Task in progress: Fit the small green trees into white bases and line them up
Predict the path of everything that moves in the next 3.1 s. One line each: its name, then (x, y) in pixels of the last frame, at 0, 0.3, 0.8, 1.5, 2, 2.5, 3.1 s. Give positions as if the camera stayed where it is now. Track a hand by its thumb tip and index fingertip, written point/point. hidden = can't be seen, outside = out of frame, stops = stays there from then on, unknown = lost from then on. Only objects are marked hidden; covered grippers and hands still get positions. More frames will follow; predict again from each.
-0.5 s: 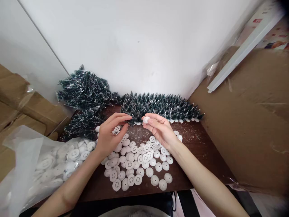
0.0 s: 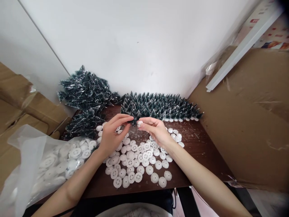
right hand: (140, 125)/(140, 120) (140, 126)/(139, 120) (140, 125)/(139, 120) (139, 127)/(139, 121) (140, 127)/(139, 121) (139, 127)/(139, 122) (137, 134)/(136, 115)

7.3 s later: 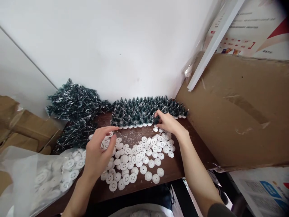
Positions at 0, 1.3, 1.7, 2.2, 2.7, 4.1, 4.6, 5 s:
white round base: (156, 125) (160, 121) hidden hidden hidden hidden hidden hidden
bunch of small green trees: hidden hidden hidden (71, 99) (71, 99) (63, 86) (51, 70) (80, 121)
left hand: (115, 135)/(119, 129) (100, 128)/(99, 122) (93, 125)/(91, 117) (100, 129)/(88, 119) (95, 95)/(72, 83) (55, 74)/(53, 69) (50, 63)/(29, 44) (76, 121)/(80, 101)
right hand: (158, 126)/(155, 118) (158, 113)/(162, 116) (127, 145)/(126, 142) (121, 176)/(114, 151) (121, 174)/(114, 152) (121, 172)/(114, 151) (121, 172)/(115, 150) (121, 166)/(115, 148)

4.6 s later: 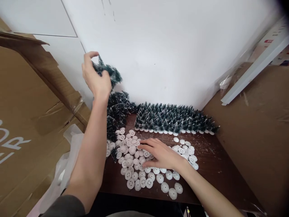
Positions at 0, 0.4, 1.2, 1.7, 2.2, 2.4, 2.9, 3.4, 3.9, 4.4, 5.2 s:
bunch of small green trees: (107, 74) (119, 115) (125, 135) hidden hidden hidden (122, 135) stops
small green tree: hidden hidden hidden hidden (134, 127) (145, 125) (150, 124) (154, 126) (154, 127) (154, 128) (156, 125)
white round base: hidden hidden hidden hidden hidden hidden (157, 132) (160, 127) (159, 127) (158, 129) (157, 132)
left hand: (107, 68)/(99, 55) (115, 114)/(121, 99) (131, 123)/(130, 124) (133, 137)/(136, 137) (137, 127)/(141, 123) (151, 127)/(152, 123) (153, 127)/(149, 124) (153, 129)/(153, 126) (152, 130)/(155, 128) (153, 130)/(156, 127) (154, 132)/(152, 119)
right hand: (141, 169)/(136, 147) (142, 164)/(137, 145) (146, 150)/(143, 144) (145, 157)/(145, 150) (146, 157)/(143, 152) (145, 159)/(144, 153) (156, 135)/(153, 132) (161, 126)/(158, 123) (160, 127)/(158, 123) (158, 129)/(157, 125) (155, 135)/(156, 119)

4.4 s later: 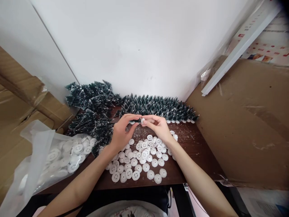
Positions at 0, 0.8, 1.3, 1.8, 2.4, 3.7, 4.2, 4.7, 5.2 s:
small green tree: (139, 121) (140, 117) (144, 120) (174, 117) (189, 125) (169, 121) hidden hidden hidden
white round base: (143, 121) (141, 124) (144, 127) (171, 123) (186, 128) (169, 125) hidden hidden hidden
left hand: (137, 123)/(140, 120) (139, 125)/(136, 111) (141, 128)/(136, 111) (136, 123)/(133, 109) (137, 125)/(136, 110) (137, 124)/(137, 110) (132, 123)/(134, 110) (127, 126)/(128, 120) (125, 124)/(126, 122)
right hand: (143, 122)/(142, 118) (140, 128)/(141, 111) (142, 130)/(141, 113) (171, 124)/(173, 112) (186, 128)/(188, 119) (168, 125)/(170, 122) (173, 125)/(173, 124) (163, 130)/(162, 129) (162, 130)/(161, 129)

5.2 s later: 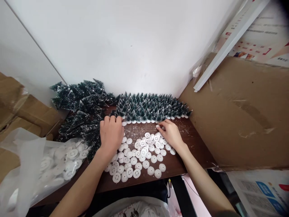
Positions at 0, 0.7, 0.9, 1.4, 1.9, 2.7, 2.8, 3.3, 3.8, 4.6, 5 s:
small green tree: hidden hidden hidden (117, 121) (111, 118) (121, 116) (124, 116) (127, 116) stops
white round base: hidden hidden hidden hidden hidden (128, 135) (127, 136) (128, 132) (134, 115) (134, 116) (133, 118)
left hand: (121, 125)/(122, 122) (122, 121)/(122, 125) (125, 120)/(123, 124) (119, 114)/(120, 116) (115, 120)/(112, 112) (126, 115)/(123, 108) (127, 115)/(127, 110) (128, 115)/(125, 114) (130, 117)/(129, 113) (130, 117)/(130, 113) (132, 120)/(130, 115)
right hand: (159, 127)/(157, 126) (161, 128)/(159, 126) (160, 129)/(159, 128) (132, 132)/(125, 130) (130, 131)/(125, 132) (128, 137)/(125, 137) (129, 137)/(127, 140) (132, 135)/(131, 136) (135, 116)/(135, 112) (135, 116)/(134, 113) (133, 119)/(133, 116)

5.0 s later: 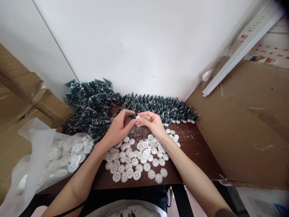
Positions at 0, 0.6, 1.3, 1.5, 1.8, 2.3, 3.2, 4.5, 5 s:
small green tree: (132, 116) (131, 118) (131, 120) (133, 122) (134, 123) (132, 123) (131, 123) (129, 120) (128, 119)
white round base: (138, 118) (136, 121) (131, 127) (131, 128) (131, 129) (130, 131) hidden (133, 123) (133, 123)
left hand: (136, 120)/(135, 115) (138, 122)/(134, 116) (129, 128)/(131, 118) (129, 130)/(133, 118) (129, 129)/(134, 114) (130, 132)/(134, 114) (131, 129)/(134, 115) (127, 127)/(129, 119) (126, 122)/(128, 117)
right hand: (138, 119)/(137, 116) (136, 121)/(138, 118) (135, 123)/(133, 122) (131, 126)/(131, 125) (131, 127)/(131, 128) (133, 126)/(134, 127) (132, 127)/(132, 127) (136, 123)/(134, 122) (137, 123)/(134, 123)

